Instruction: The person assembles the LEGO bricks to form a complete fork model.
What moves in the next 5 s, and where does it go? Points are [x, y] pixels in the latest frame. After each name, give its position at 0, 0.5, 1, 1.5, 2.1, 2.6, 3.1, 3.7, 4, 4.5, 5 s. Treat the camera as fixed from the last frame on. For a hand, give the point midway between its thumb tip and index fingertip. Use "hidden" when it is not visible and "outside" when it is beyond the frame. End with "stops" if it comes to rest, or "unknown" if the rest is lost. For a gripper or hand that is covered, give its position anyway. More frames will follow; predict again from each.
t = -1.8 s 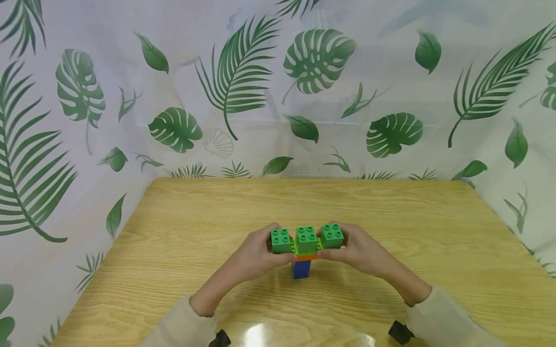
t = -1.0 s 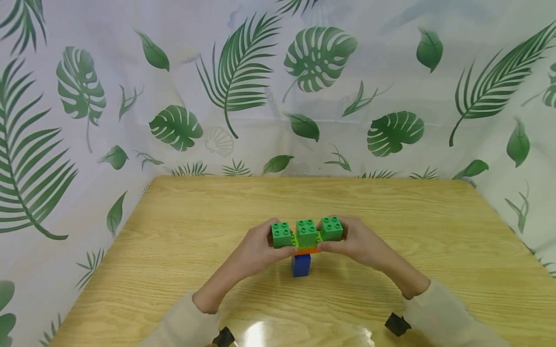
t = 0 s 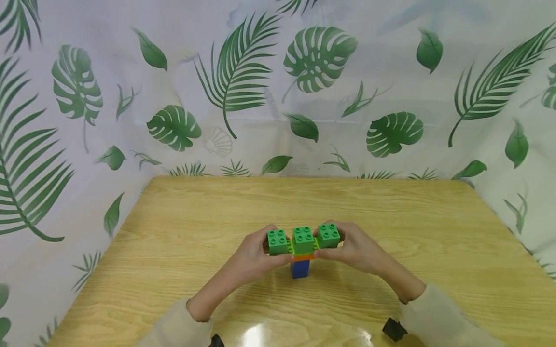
green and orange LEGO fork head: [302, 246] [302, 245] [302, 245] [303, 246] [303, 245] [303, 245] [303, 237] [301, 221] [298, 214] [297, 209] [296, 209]
blue LEGO handle: [301, 267] [301, 267] [301, 267] [301, 267] [301, 267] [301, 267] [300, 264] [299, 254] [297, 248] [296, 242] [295, 241]
left hand: [297, 245] [297, 244] [294, 235] [285, 229] [285, 228] [285, 228] [285, 219] [285, 201] [284, 195] stops
right hand: [320, 240] [320, 242] [321, 242] [320, 242] [335, 225] [338, 229] [336, 223] [332, 206] [329, 201] [325, 195] [323, 196]

